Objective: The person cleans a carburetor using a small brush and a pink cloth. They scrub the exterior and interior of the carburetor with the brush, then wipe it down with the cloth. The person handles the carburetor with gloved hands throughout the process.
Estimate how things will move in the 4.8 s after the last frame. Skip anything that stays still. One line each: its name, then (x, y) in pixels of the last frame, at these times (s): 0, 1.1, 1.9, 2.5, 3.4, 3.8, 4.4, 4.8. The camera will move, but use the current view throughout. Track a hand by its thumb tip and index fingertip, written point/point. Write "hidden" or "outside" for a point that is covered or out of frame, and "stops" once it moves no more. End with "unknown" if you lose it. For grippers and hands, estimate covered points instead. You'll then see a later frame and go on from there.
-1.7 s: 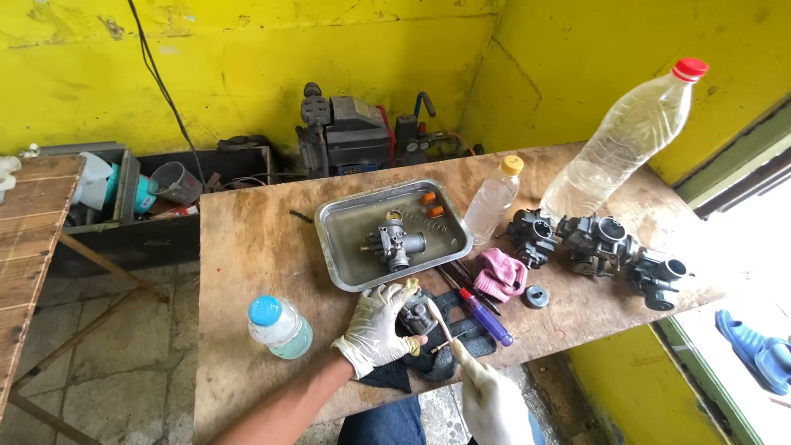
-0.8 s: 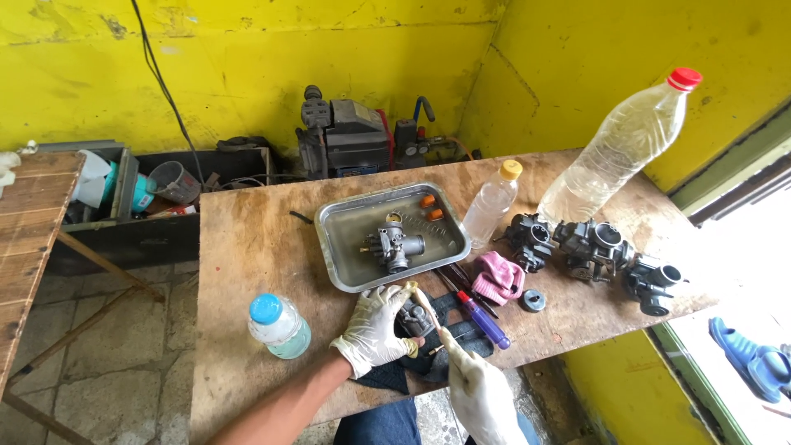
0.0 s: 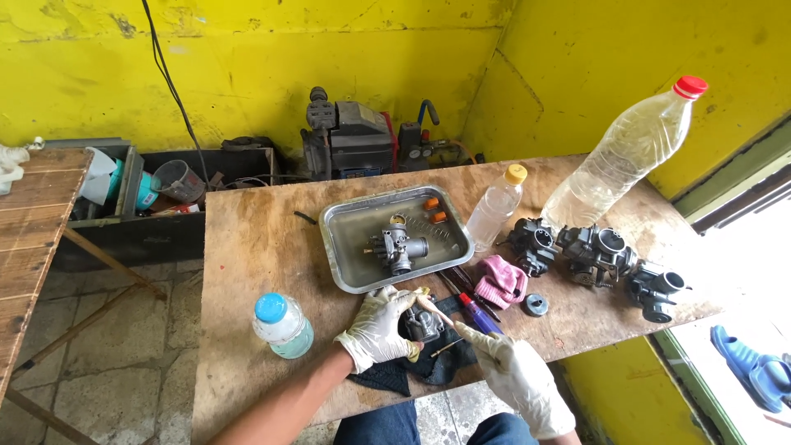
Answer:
pale pink toothbrush: (445, 318) (427, 329) (448, 312) (453, 346) (454, 339) (452, 341) (465, 342) (457, 258)
left hand: (424, 351)/(426, 289) (434, 355)/(416, 319) (429, 353)/(418, 297) (429, 353)/(418, 294) (434, 356)/(415, 303) (436, 350)/(408, 307) stops
right hand: (477, 349)/(453, 321) (445, 376)/(445, 347) (468, 350)/(459, 319) (469, 403)/(468, 367) (468, 387)/(467, 354) (465, 396)/(465, 363) (476, 392)/(474, 361) (481, 290)/(468, 261)

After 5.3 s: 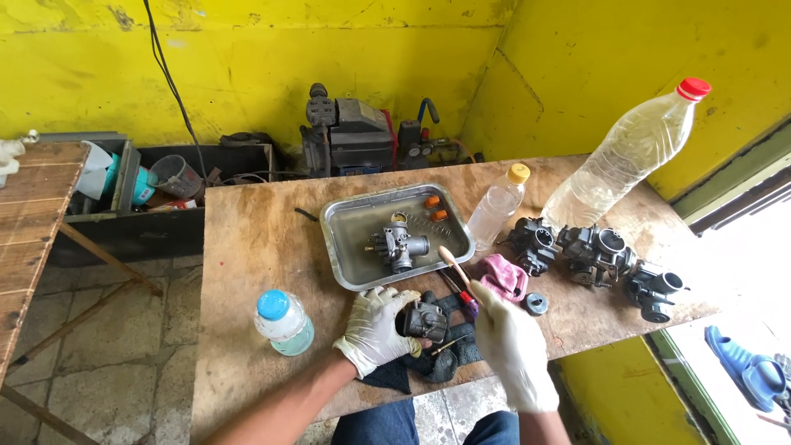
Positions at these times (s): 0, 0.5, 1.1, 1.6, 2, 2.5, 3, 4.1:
small grey carburetor bowl: (423, 323) (421, 317) (419, 312) (418, 309) (417, 309) (418, 318) (415, 306) (417, 310)
pale pink toothbrush: (460, 272) (455, 341) (454, 338) (455, 340) (456, 333) (445, 332) (447, 331) (438, 330)
left hand: (435, 350)/(418, 295) (442, 345)/(400, 317) (439, 334)/(397, 318) (438, 324)/(399, 316) (437, 325)/(396, 319) (432, 354)/(410, 306) (428, 332)/(396, 314) (406, 321)/(395, 309)
right hand: (484, 304)/(473, 282) (470, 387)/(469, 370) (464, 383)/(468, 353) (462, 385)/(464, 364) (464, 381)/(466, 355) (455, 381)/(455, 352) (457, 377)/(460, 347) (453, 378)/(455, 345)

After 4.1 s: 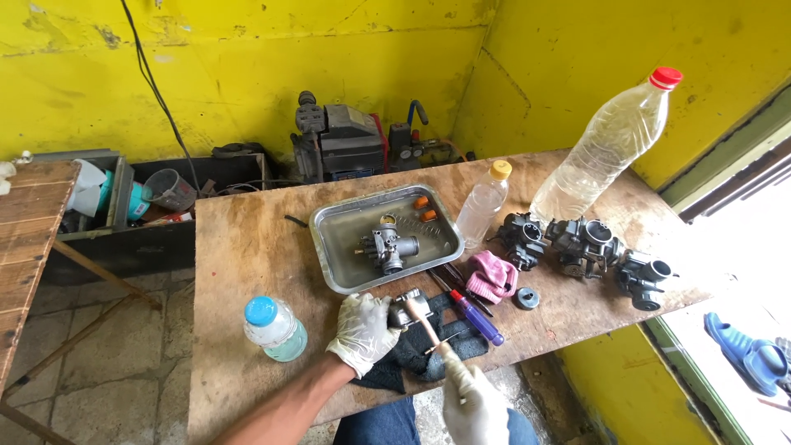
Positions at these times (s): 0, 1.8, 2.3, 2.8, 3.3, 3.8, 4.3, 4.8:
small grey carburetor bowl: (409, 310) (411, 311) (409, 311) (412, 314) (412, 314) (414, 319) (411, 325) (408, 326)
pale pink toothbrush: (429, 329) hidden hidden (445, 343) (442, 347) (425, 357) (425, 362) (422, 349)
left hand: (399, 321)/(387, 310) (400, 324)/(388, 313) (399, 325)/(387, 312) (398, 331)/(389, 314) (398, 333)/(389, 314) (398, 339)/(392, 315) (396, 339)/(387, 321) (393, 326)/(384, 324)

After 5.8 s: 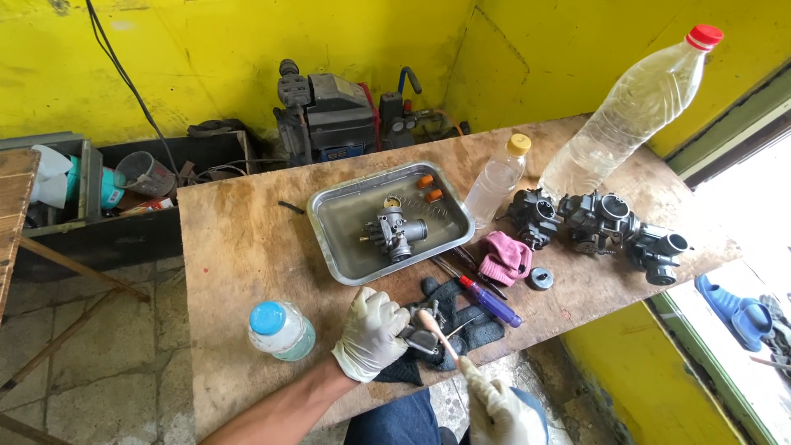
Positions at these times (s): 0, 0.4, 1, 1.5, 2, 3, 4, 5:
small grey carburetor bowl: (424, 334) (420, 323) (423, 325) (425, 329) (417, 320) stops
pale pink toothbrush: (444, 340) (436, 363) (435, 360) (451, 347) (441, 337) (417, 328) (421, 312) (443, 235)
left hand: (430, 327)/(396, 327) (409, 309)/(396, 322) (425, 319)/(399, 325) (407, 315)/(398, 327) (407, 328)/(397, 301) (423, 346)/(405, 271) (424, 345)/(411, 288) (425, 349)/(411, 292)
right hand: (462, 387)/(462, 360) (463, 391)/(460, 387) (464, 396)/(454, 371) (473, 391)/(476, 373) (467, 383)/(460, 356) (449, 365)/(436, 334) (455, 321)/(435, 311) (464, 246)/(463, 253)

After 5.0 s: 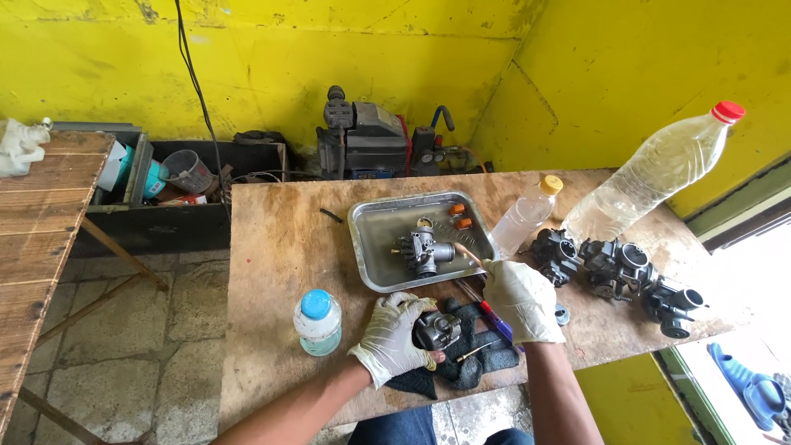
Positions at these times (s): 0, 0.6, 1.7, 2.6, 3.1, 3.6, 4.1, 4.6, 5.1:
pale pink toothbrush: (472, 258) (473, 256) (441, 323) (442, 322) (442, 318) (454, 304) (461, 303) (467, 314) (451, 312)
left hand: (443, 365)/(435, 309) (442, 365)/(435, 306) (442, 359)/(424, 280) (443, 361)/(429, 286) (443, 362)/(429, 290) stops
right hand: (491, 271)/(488, 278) (491, 276)/(498, 291) (486, 332)/(451, 320) (489, 324)/(457, 318) (469, 306)/(446, 305) (481, 298)/(466, 294) (496, 296)/(481, 294) (508, 316)/(491, 306) (472, 313)/(504, 315)

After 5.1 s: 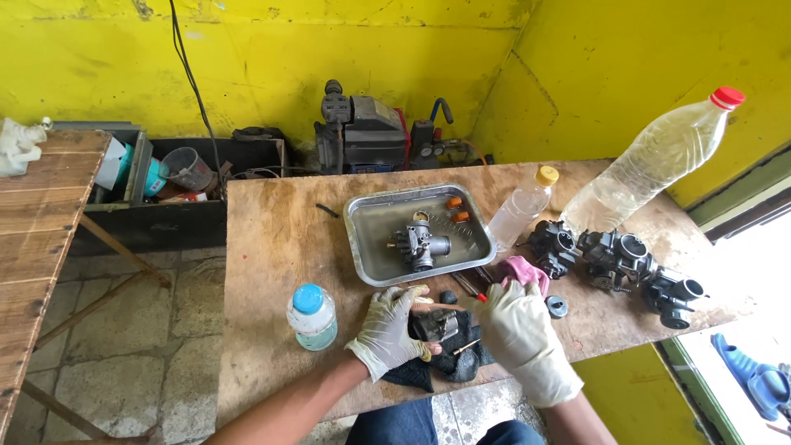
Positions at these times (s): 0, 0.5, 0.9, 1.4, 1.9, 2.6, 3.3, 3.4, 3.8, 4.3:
pale pink toothbrush: (445, 307) (435, 313) (432, 308) (464, 306) (472, 328) (461, 353) (447, 349) (447, 353) (451, 344) (444, 352)
right hand: (466, 308)/(498, 309) (452, 329)/(467, 323) (452, 307)/(453, 297) (503, 311)/(484, 299) (510, 357)/(495, 337) (481, 398)/(482, 377) (444, 402)/(453, 366) (440, 406)/(451, 367) (443, 394)/(453, 360) (433, 409)/(445, 372)

